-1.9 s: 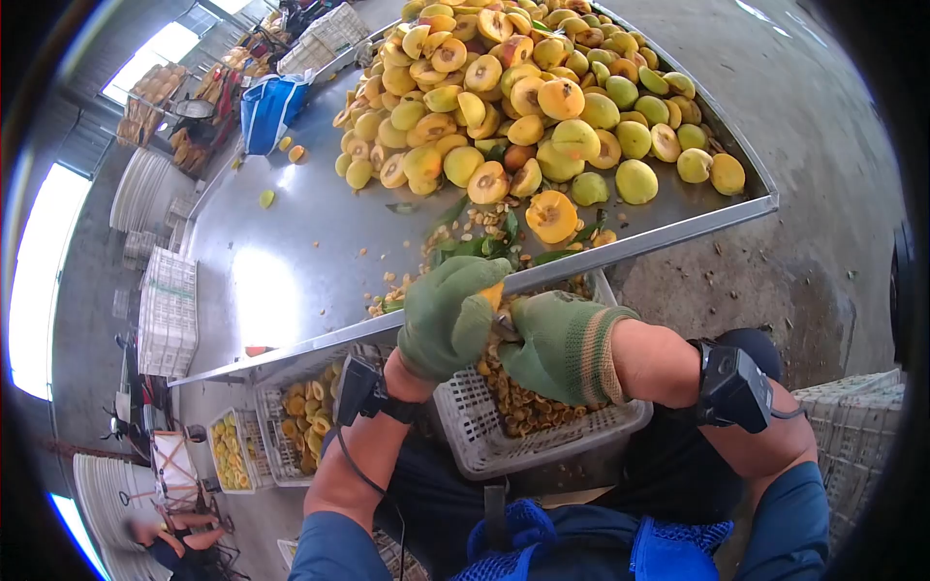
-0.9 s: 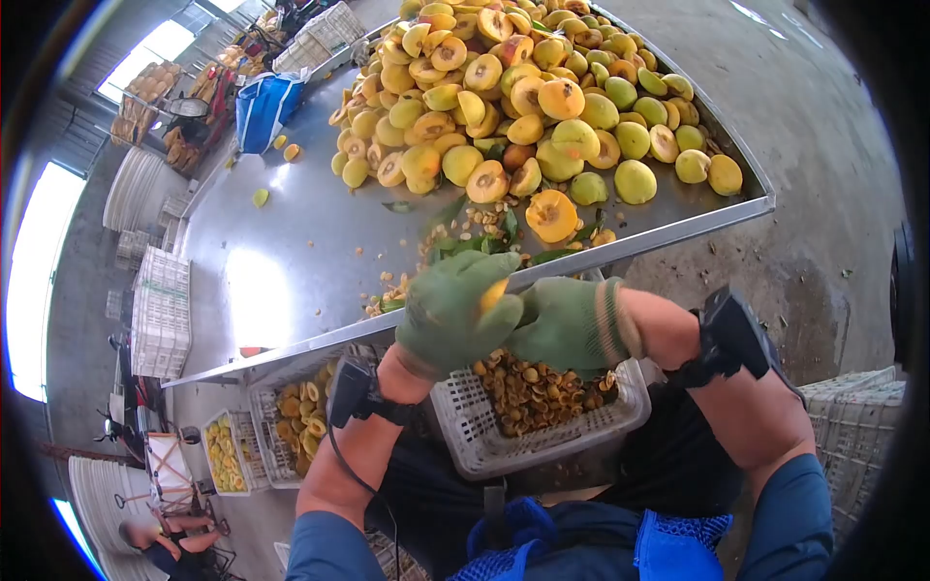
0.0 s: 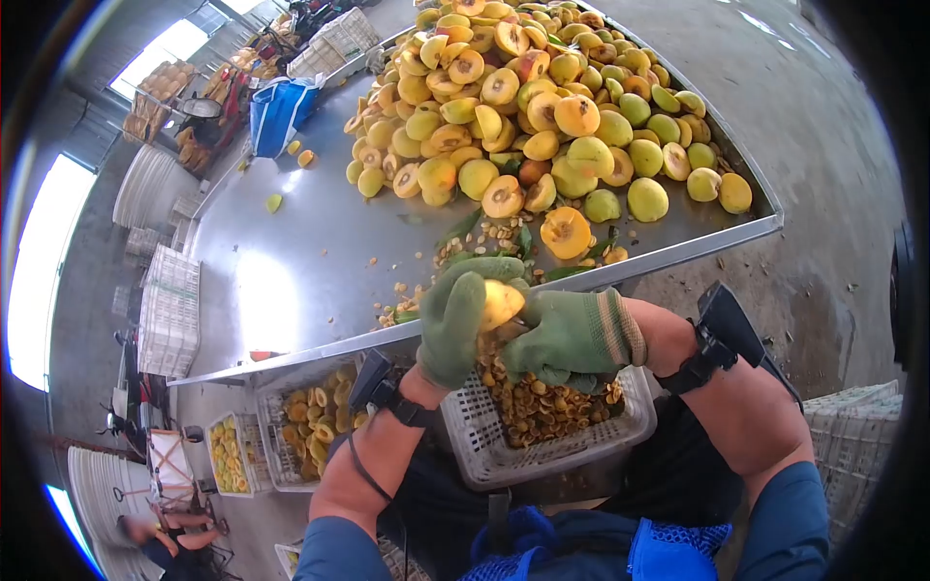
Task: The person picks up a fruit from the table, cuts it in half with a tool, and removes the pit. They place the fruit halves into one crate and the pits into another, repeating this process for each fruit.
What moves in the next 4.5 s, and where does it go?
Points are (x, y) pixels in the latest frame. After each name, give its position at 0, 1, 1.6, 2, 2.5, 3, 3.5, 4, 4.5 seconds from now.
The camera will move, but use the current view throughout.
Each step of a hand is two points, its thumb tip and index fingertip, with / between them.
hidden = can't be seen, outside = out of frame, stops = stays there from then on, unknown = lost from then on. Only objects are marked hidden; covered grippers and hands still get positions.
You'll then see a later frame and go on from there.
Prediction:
metal pitting tool with wooden handle: hidden (507, 337) (557, 383) (544, 404) (523, 411) (529, 408) (558, 365) (609, 242) (541, 256)
yellow peach half: (498, 304) (511, 310) (456, 333) (434, 380) (383, 430) hidden hidden hidden hidden
orange-yellow peach half: (565, 232) (565, 232) (565, 232) (565, 232) (565, 232) (565, 232) (565, 232) (579, 236) (499, 264)
left hand: (473, 275)/(511, 266) (499, 279)/(514, 281) (428, 283)/(482, 309) (401, 333)/(473, 357) (349, 400)/(395, 408) (272, 426)/(271, 428) (419, 304)/(418, 294) (575, 238)/(558, 209) (491, 232)/(504, 219)
right hand: (520, 359)/(516, 364) (522, 360)/(519, 341) (577, 407)/(581, 391) (545, 405)/(586, 401) (521, 433)/(566, 415) (526, 424)/(569, 415) (558, 385)/(575, 364) (594, 269)/(610, 287) (540, 283)/(539, 286)

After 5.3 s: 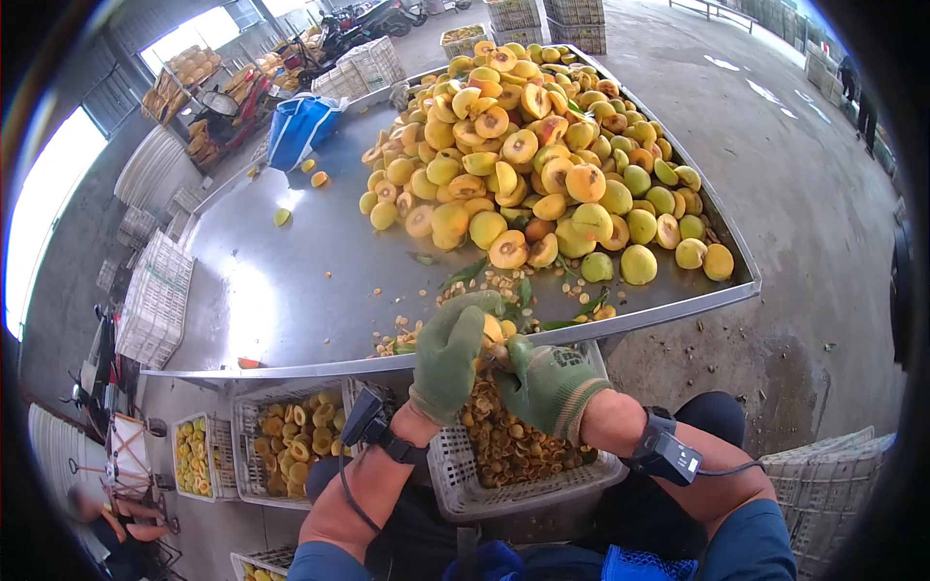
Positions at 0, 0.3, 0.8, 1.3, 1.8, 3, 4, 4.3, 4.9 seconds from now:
metal pitting tool with wooden handle: (497, 354) (494, 364) (500, 357) (505, 420) (496, 446) (544, 435) (575, 274) (555, 256) (518, 319)
orange-yellow peach half: (490, 333) (489, 335) (489, 331) (446, 376) (473, 415) hidden hidden hidden hidden
yellow peach half: (509, 250) (509, 250) (509, 250) (509, 250) (509, 250) (510, 248) (549, 299) (523, 317) (494, 322)
left hand: (474, 313)/(493, 301) (474, 317)/(488, 298) (489, 333)/(482, 303) (396, 348)/(450, 335) (447, 418)/(472, 384) (507, 248)/(478, 257) (559, 304)/(538, 290) (524, 267)/(535, 260) (468, 291)/(494, 271)
right hand: (498, 378)/(511, 367) (489, 383)/(490, 379) (506, 375)/(512, 401) (505, 449)/(513, 474) (499, 469)/(517, 453) (549, 456)/(560, 441) (567, 284)/(573, 289) (546, 283)/(534, 285) (520, 342)/(520, 313)

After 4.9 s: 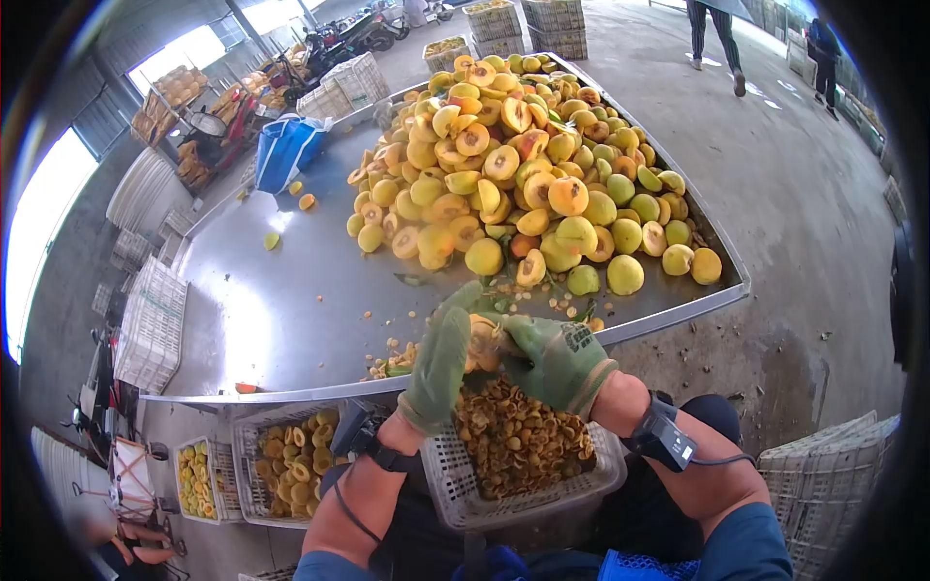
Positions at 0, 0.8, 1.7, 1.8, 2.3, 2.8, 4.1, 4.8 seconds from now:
metal pitting tool with wooden handle: (503, 340) (491, 353) (497, 370) (496, 368) (493, 376) (495, 383) (529, 396) (518, 399)
yellow peach half: (481, 343) (480, 342) (490, 348) (493, 345) (480, 355) (486, 358) (506, 378) (509, 377)
left hand: (451, 316)/(477, 293) (455, 319)/(471, 311) (455, 332)/(477, 317) (460, 328)/(480, 314) (475, 340)/(483, 322) (482, 341)/(488, 323) (511, 379)/(523, 340) (497, 370)/(520, 350)
right hand: (506, 362)/(505, 334) (501, 379)/(505, 357) (496, 403)/(495, 411) (495, 395)/(493, 401) (487, 398)/(483, 401) (486, 409)/(484, 408) (532, 437)/(535, 443) (520, 438)/(525, 439)

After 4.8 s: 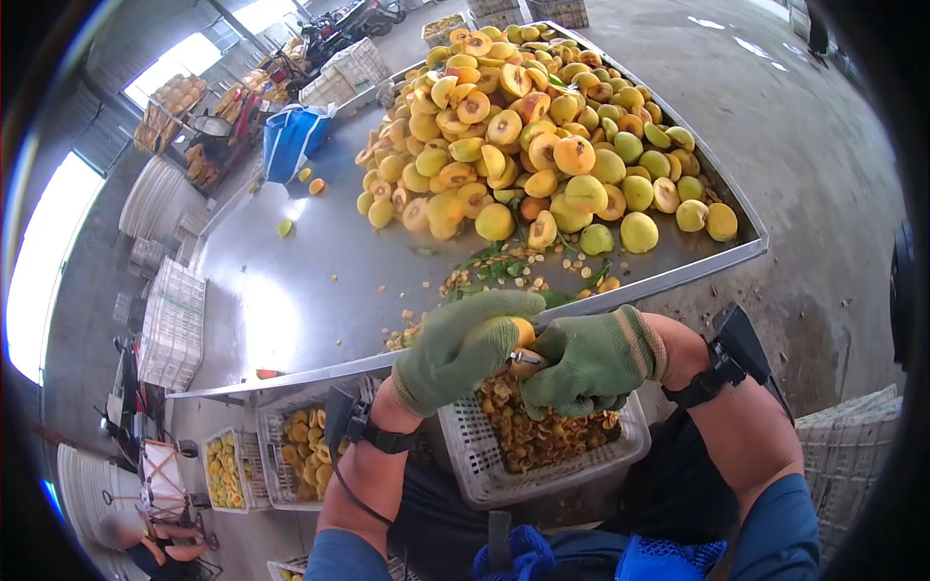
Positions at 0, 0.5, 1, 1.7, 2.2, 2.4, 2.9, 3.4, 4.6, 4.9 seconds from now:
metal pitting tool with wooden handle: (527, 357) (527, 400) (543, 371) (562, 334) (520, 299) (514, 314) (510, 329) (503, 334) (510, 349) (507, 350)
yellow peach half: (514, 333) (436, 320) hidden hidden hidden hidden hidden hidden hidden hidden
yellow peach half with red blush: (445, 209) (445, 209) (445, 209) (440, 200) (472, 292) (482, 312) (485, 331) (480, 323) (490, 324) (482, 331)
left hand: (503, 327)/(527, 307) (383, 282)/(451, 267) (353, 417)/(353, 408) (452, 202)/(447, 190) (451, 265)/(487, 261) (463, 277)/(505, 283) (472, 301)/(505, 300) (486, 307)/(499, 299) (480, 309)/(500, 295) (469, 317)/(490, 284)
right hand: (530, 398)/(536, 401) (536, 430)/(550, 453) (515, 492)/(556, 482) (552, 353)/(574, 353) (514, 309)/(535, 306) (511, 323)/(530, 316) (510, 343)/(523, 326) (512, 357)/(521, 345) (504, 380)/(507, 390) (503, 390)/(518, 403)

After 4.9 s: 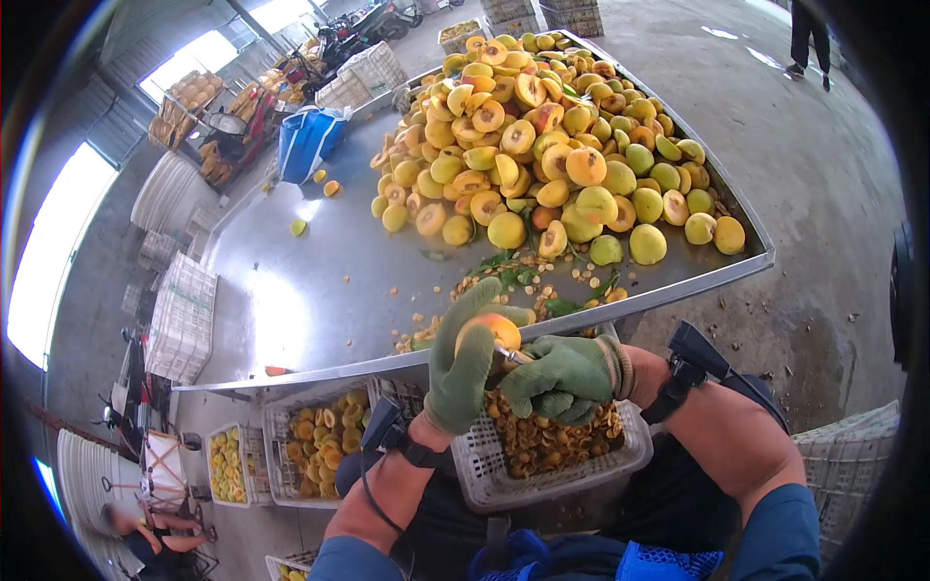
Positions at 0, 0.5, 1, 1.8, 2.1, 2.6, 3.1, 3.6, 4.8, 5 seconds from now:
metal pitting tool with wooden handle: (514, 356) (519, 354) (518, 359) (527, 363) (522, 365) (511, 388) (523, 448) hidden (518, 300) (516, 318)
yellow peach half with red blush: (491, 337) (503, 326) (501, 329) (512, 329) (503, 333) (492, 395) (382, 468) hidden hidden hidden
small yellow peach half: (458, 229) (458, 229) (458, 229) (458, 229) (458, 229) (458, 229) (458, 229) (458, 229) (449, 302) (480, 319)
left hand: (479, 323)/(500, 292) (494, 316)/(511, 295) (489, 321)/(506, 293) (499, 321)/(518, 295) (483, 325)/(500, 281) (493, 353)/(489, 299) (361, 373)/(413, 334) (327, 426)/(322, 412) (432, 272)/(467, 267) (461, 294)/(498, 295)
right hand: (509, 394)/(523, 407) (511, 392)/(522, 401) (509, 397)/(520, 409) (520, 394)/(512, 399) (512, 405)/(521, 421) (506, 426)/(527, 450) (523, 480)/(546, 509) (508, 465)/(541, 470) (511, 321)/(532, 320) (510, 337)/(525, 330)

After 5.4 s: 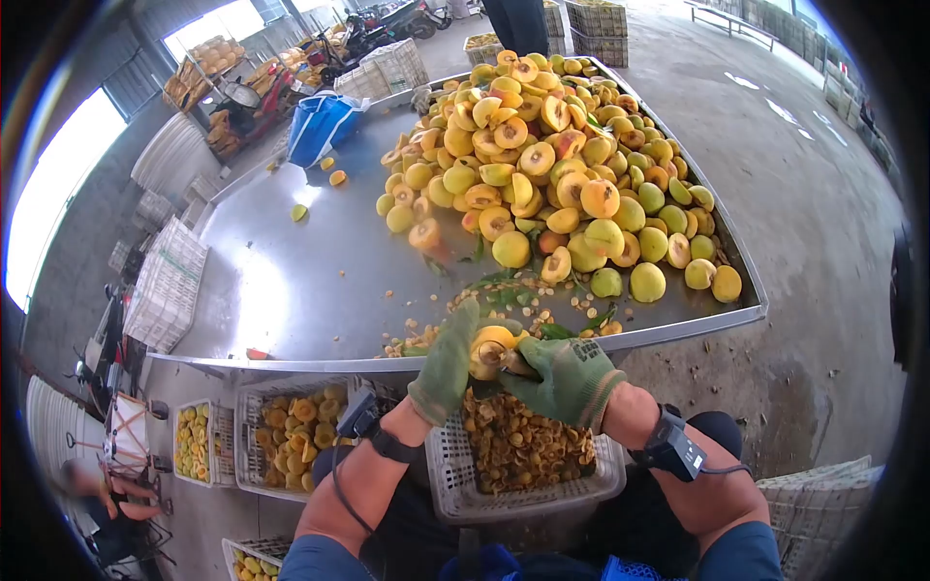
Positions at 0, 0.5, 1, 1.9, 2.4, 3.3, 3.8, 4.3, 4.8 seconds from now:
metal pitting tool with wooden handle: (511, 362) (515, 360) (511, 363) (506, 375) (514, 377) (516, 380) (520, 377) (511, 385) (519, 389)
small yellow peach half: (491, 353) (491, 351) (496, 362) (490, 362) (507, 358) (509, 361) (509, 358) (503, 365) (513, 368)
left hand: (465, 306)/(505, 319) (489, 329)/(510, 321) (499, 336)/(514, 334) (489, 339)/(508, 319) (494, 342)/(514, 330) (485, 333)/(516, 330) (488, 336)/(516, 328) (506, 350)/(516, 346) (519, 361)/(521, 351)
right hand: (508, 377)/(529, 367) (513, 377)/(527, 364) (510, 381)/(523, 367) (500, 394)/(499, 411) (502, 395)/(513, 420) (505, 397)/(510, 409) (504, 397)/(527, 432) (499, 408)/(518, 433) (504, 415)/(522, 437)

